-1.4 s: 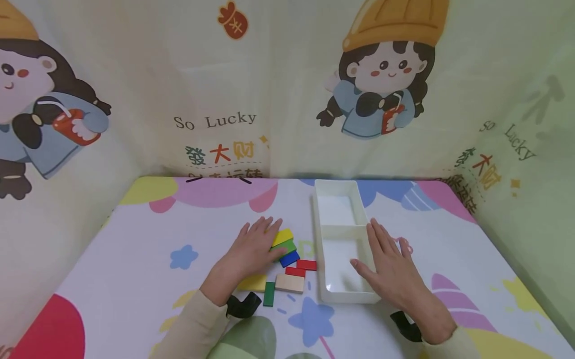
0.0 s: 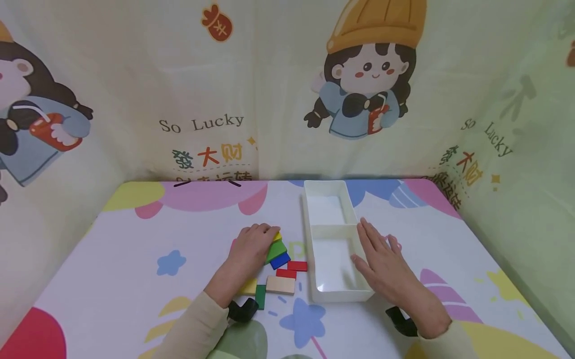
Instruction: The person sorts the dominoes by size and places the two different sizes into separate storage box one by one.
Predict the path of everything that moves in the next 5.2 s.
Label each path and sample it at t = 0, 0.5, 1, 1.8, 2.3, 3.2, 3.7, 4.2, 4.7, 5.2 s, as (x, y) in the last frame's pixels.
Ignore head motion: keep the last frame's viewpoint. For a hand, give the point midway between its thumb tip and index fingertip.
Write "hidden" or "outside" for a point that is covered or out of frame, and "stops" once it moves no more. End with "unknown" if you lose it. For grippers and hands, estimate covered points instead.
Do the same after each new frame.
bright yellow domino: (277, 237) (274, 236) (277, 232) (304, 239) (335, 246) (344, 266) (349, 283) (344, 287) (339, 291) (331, 290)
left hand: (275, 241) (274, 238) (276, 234) (302, 244) (334, 249) (340, 268) (349, 290) (345, 298) (347, 288) (332, 259)

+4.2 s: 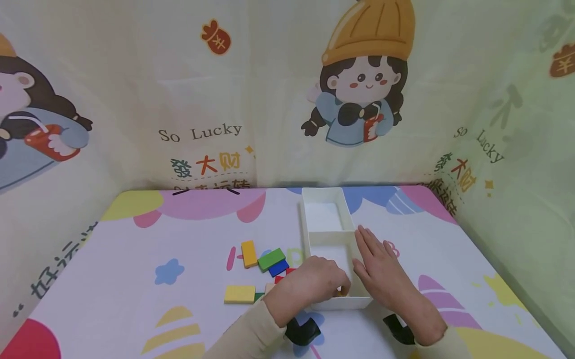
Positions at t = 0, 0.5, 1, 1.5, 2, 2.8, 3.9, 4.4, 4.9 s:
bright yellow domino: (341, 291) (335, 295) (328, 293) stops
left hand: (341, 301) (343, 292) (328, 262) (300, 247) (278, 251) (275, 262) stops

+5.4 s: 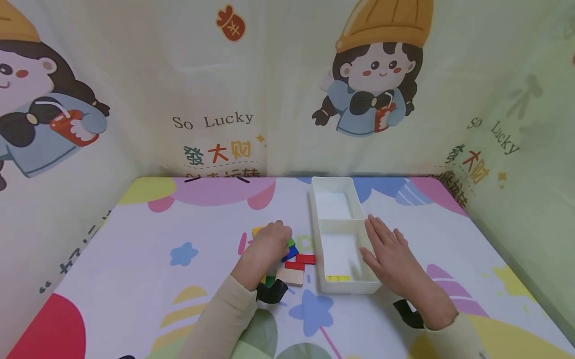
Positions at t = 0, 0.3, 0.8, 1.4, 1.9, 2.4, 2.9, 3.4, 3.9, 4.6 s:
large green domino: (291, 243) (291, 243) (290, 242) (296, 235) (306, 232) (331, 231) (349, 243) (348, 258) (348, 271) (346, 275)
left hand: (288, 250) (288, 251) (289, 249) (295, 240) (304, 237) (330, 235) (347, 246) (343, 258) (347, 276) (349, 283)

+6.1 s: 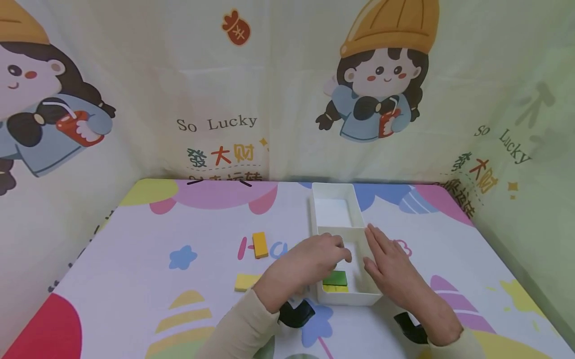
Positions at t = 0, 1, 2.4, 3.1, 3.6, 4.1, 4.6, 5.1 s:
orange domino: (261, 244) (261, 244) (278, 242) (279, 240) (282, 238) (297, 234) (316, 238) (342, 244)
left hand: (342, 266) (269, 231) (278, 243) (276, 244) (281, 245) (296, 240) (316, 244) (341, 247)

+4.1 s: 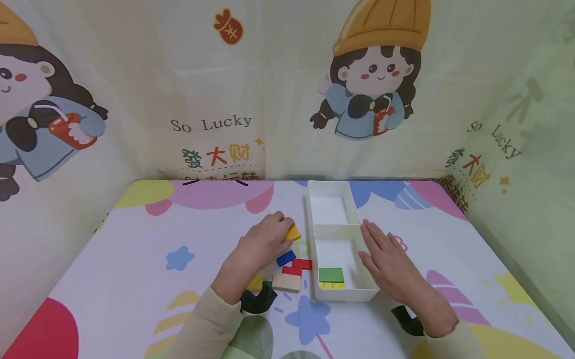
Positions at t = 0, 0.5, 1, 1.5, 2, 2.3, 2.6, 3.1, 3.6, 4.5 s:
orange domino: (293, 233) (311, 237) (337, 242) (347, 253) (345, 259) (342, 264) (341, 266) (336, 264) (331, 261) (331, 261)
left hand: (292, 238) (312, 242) (336, 245) (343, 255) (340, 259) (339, 266) (342, 271) (341, 274) (342, 259) (319, 233)

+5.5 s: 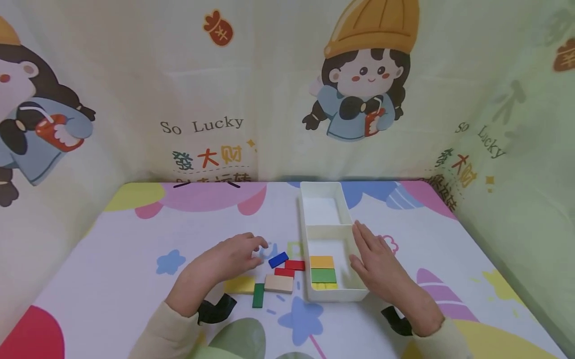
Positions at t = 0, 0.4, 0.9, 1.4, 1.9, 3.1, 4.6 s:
pale yellow domino: (240, 285) (248, 283) (249, 282) (248, 263) (251, 258) (284, 237) (335, 241)
left hand: (263, 261) (249, 293) (248, 292) (247, 271) (248, 265) (284, 243) (334, 243)

